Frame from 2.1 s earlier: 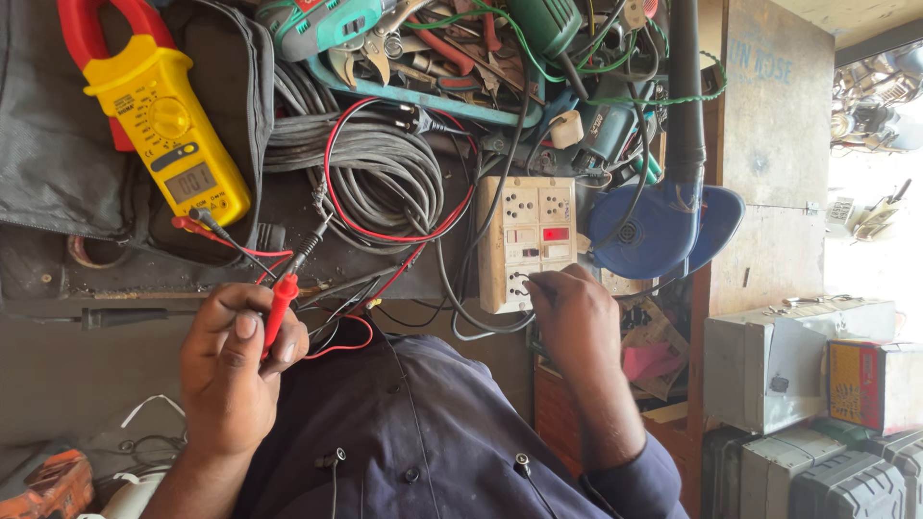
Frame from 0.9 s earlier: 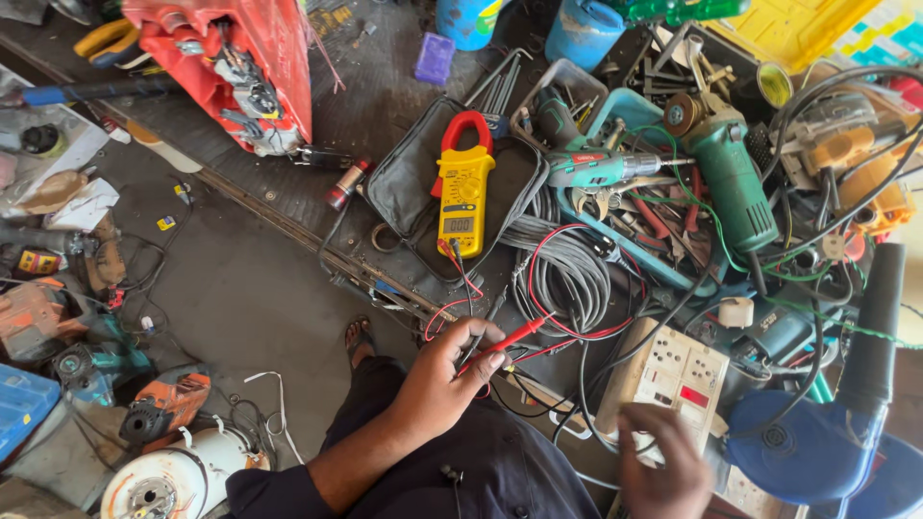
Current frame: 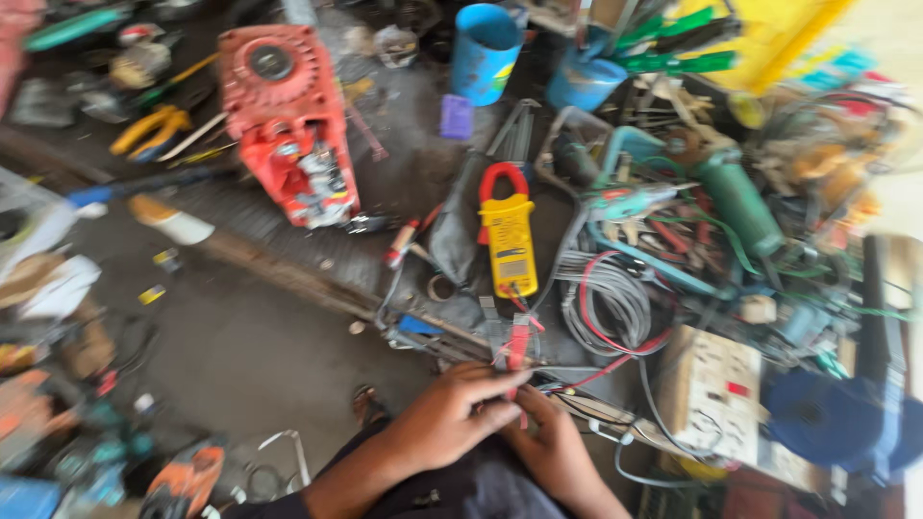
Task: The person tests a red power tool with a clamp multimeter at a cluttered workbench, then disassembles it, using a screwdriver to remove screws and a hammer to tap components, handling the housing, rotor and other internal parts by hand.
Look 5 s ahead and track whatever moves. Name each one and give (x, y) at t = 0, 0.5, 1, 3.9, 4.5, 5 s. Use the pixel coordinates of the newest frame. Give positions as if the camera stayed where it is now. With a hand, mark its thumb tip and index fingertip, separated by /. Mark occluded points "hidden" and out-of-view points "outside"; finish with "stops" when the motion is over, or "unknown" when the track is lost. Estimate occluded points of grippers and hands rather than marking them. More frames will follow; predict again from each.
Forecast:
red and black test probes with leads: (516, 346) (499, 249) (528, 201) (512, 243) stops
left hand: (509, 414)/(522, 369) (506, 294)/(514, 264) (548, 242)/(552, 196) unknown
right hand: (496, 423)/(497, 388) (759, 425)/(757, 389) (751, 448)/(730, 400) (506, 475)/(497, 468) outside/(379, 487) outside/(406, 498)

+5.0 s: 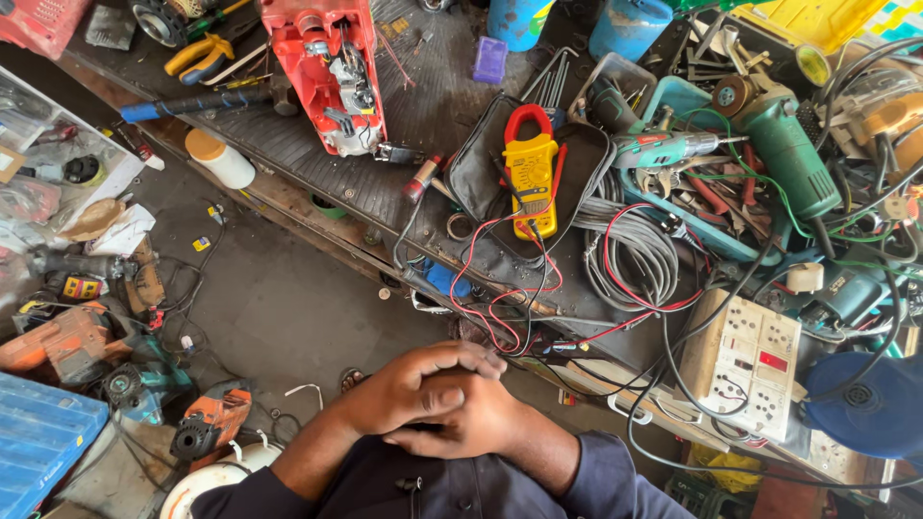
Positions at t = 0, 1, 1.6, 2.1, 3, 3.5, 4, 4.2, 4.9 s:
dark power cord with bare wire ends: (678, 378) (678, 378) (678, 378) (678, 378) (640, 333) (607, 218) (616, 242) (640, 277) (625, 305)
left hand: (462, 396)/(497, 371) (378, 474)/(444, 411) (465, 340)/(462, 323) (509, 408)/(506, 301) (509, 373)/(499, 349) (501, 348)/(490, 331) (529, 218)/(508, 175) (535, 194)/(520, 173) (552, 159)/(534, 159)
right hand: (405, 441)/(402, 413) (477, 362)/(476, 349) (490, 386)/(486, 374) (601, 387)/(597, 386) (616, 336)/(624, 327) (601, 237)/(603, 222) (600, 239)/(612, 229) (625, 275)/(642, 266) (638, 314)/(654, 300)

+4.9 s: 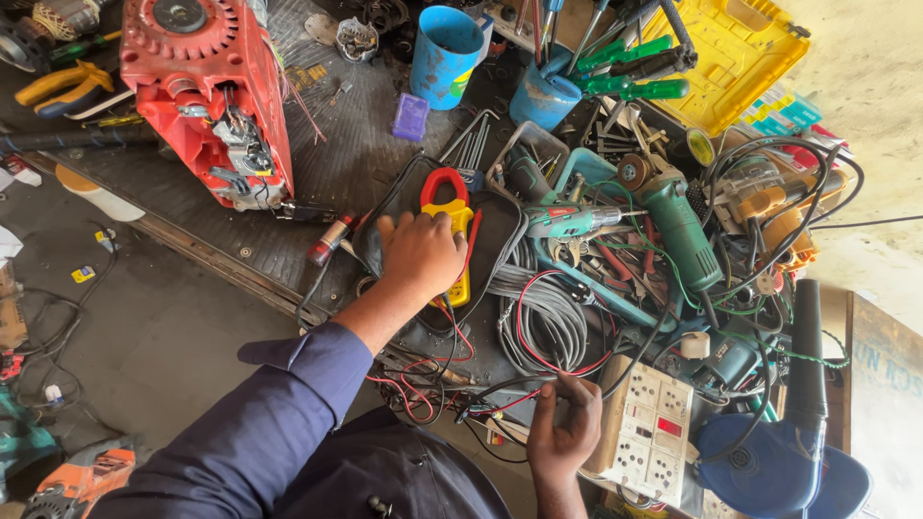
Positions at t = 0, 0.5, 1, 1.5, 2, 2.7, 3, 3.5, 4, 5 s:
yellow and red clamp multimeter: (448, 231) (449, 235) (448, 231) (449, 263) (405, 377) (324, 367) (268, 398) (268, 394) (431, 400) (253, 372)
red and black test probes with leads: (469, 248) (470, 246) (467, 244) (449, 262) (367, 396) (68, 392) (57, 400) (42, 438) (78, 423) (39, 397)
dark power cord with bare wire ends: (534, 381) (518, 384) (500, 392) (480, 399) stops
left hand: (465, 229)/(448, 226) (479, 240)/(436, 200) (474, 272)/(438, 190) (434, 294)/(416, 225) (322, 387)/(309, 324) (117, 387)/(131, 368) (106, 387)/(124, 363) (13, 431)/(119, 427) (96, 435)/(108, 418) (169, 445)/(181, 428)
right hand: (547, 386)/(562, 373) (526, 374)/(539, 360) (508, 373)/(519, 357) (491, 365)/(493, 324) (378, 416)/(393, 331) (258, 382)/(321, 299) (190, 406)/(275, 324) (200, 407)/(288, 329) (442, 399)/(424, 339) (175, 435)/(243, 353)

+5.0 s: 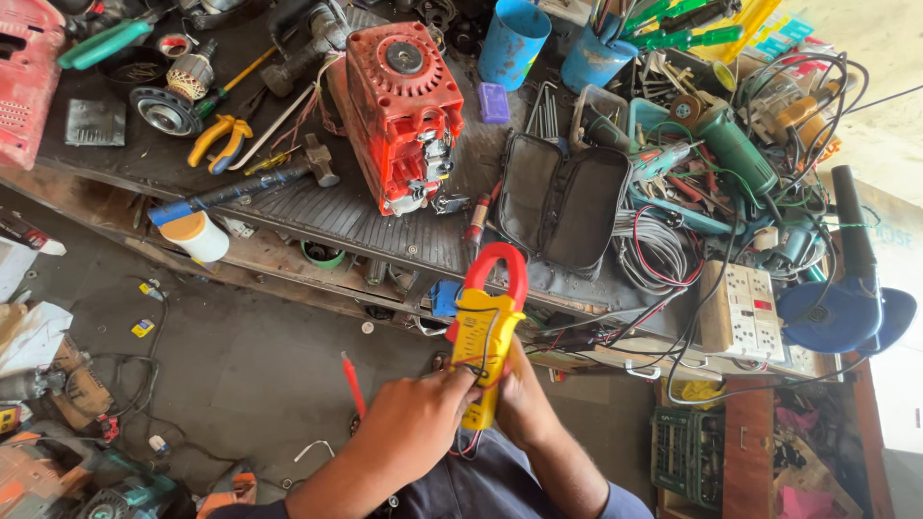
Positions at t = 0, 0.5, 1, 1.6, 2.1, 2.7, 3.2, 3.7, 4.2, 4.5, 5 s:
yellow and red clamp multimeter: (485, 334) (517, 323) (492, 353) (500, 293) (563, 196) (608, 222) (626, 232) (624, 235) (612, 231) (655, 155) (698, 85)
red and black test probes with leads: (355, 389) (400, 377) (432, 361) (507, 303) (578, 216) (635, 211) (604, 216) (605, 214) (658, 228) hidden hidden
black zippered meter case: (562, 202) (562, 202) (562, 202) (562, 202) (562, 202) (587, 150) (588, 216) (578, 214) (625, 191) (634, 204) (712, 63)
left hand: (471, 395)/(464, 384) (470, 408)/(476, 377) (452, 296)/(454, 291) (561, 299)/(535, 252) (644, 159)/(630, 153) (668, 195)/(650, 135) (628, 185)/(595, 178) (630, 190)/(592, 181) (649, 210)/(660, 179) (678, 251)/(686, 219) (589, 274)/(607, 263)
right hand: (497, 379)/(477, 321) (506, 346)/(504, 314) (503, 381)/(491, 336) (538, 310)/(538, 265) (627, 206)/(615, 200) (633, 212)/(634, 188) (669, 225)/(649, 213) (663, 225)/(644, 216) (642, 227)/(641, 212) (672, 209)/(657, 200) (751, 13)/(750, 17)

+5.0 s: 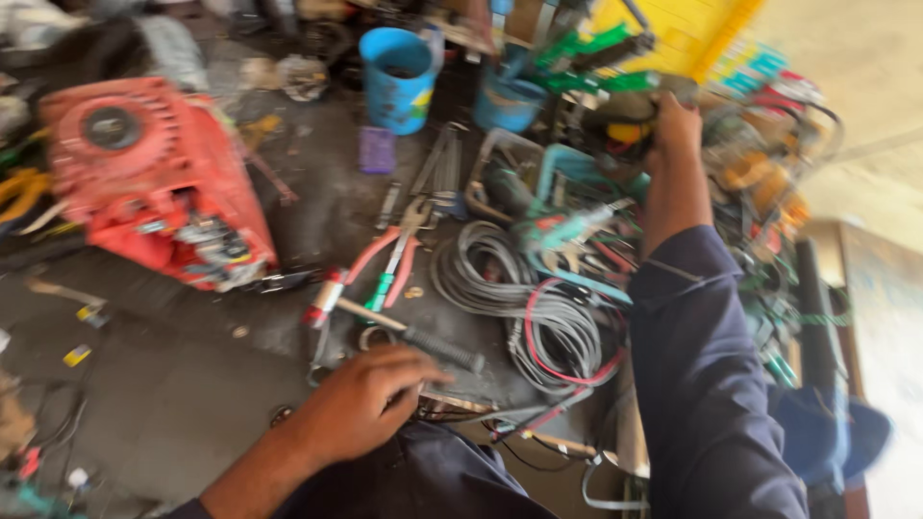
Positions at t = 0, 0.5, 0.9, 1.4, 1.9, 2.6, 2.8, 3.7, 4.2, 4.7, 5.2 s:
yellow and red clamp multimeter: (626, 133) (567, 115) stops
black zippered meter case: (635, 110) (608, 130) stops
left hand: (417, 392)/(443, 378) (307, 442)/(327, 420) (335, 408)/(345, 361) (308, 413)/(306, 347) (227, 452)/(206, 370) outside/(157, 386) outside/(213, 432) outside/(192, 449) (174, 431)/(182, 352) (147, 299)/(137, 289) (154, 289)/(143, 266)
right hand: (653, 57)/(660, 60) (640, 60)/(698, 40) (683, 267)/(787, 242) (438, 419)/(439, 409) (279, 450)/(279, 424) outside/(167, 507) outside/(184, 515) outside/(165, 509) (179, 447)/(180, 435) (245, 352)/(262, 346) (264, 337)/(297, 355)

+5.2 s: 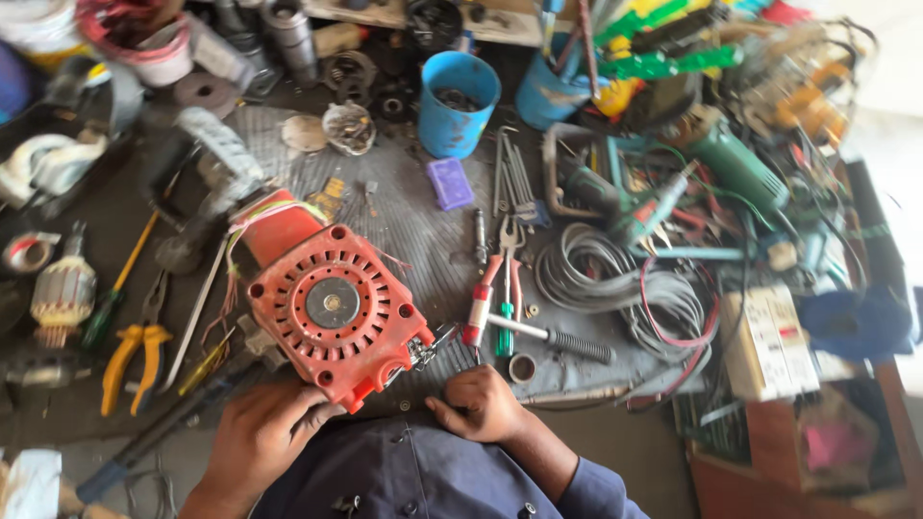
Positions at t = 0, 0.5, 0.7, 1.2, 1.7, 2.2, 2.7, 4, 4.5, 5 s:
long steel hex key: (199, 310) (199, 310) (199, 310) (199, 310) (199, 310) (199, 310) (211, 282) (298, 297) (288, 280) (314, 280)
left hand: (342, 406)/(325, 390) (275, 415)/(257, 397) (269, 418)/(249, 401) (329, 385)/(323, 369) (282, 390)/(253, 363) (228, 414)/(185, 440) (184, 334)/(171, 340) (219, 338)/(209, 295) (210, 275)/(257, 257) (235, 266)/(291, 257)
right hand: (431, 403)/(469, 410) (408, 428)/(442, 457) (411, 420)/(440, 450) (433, 399)/(474, 394) (444, 378)/(510, 326) (469, 335)/(494, 276) (469, 336)/(488, 276) (372, 369)/(381, 225) (334, 387)/(342, 213) (335, 379)/(332, 225)

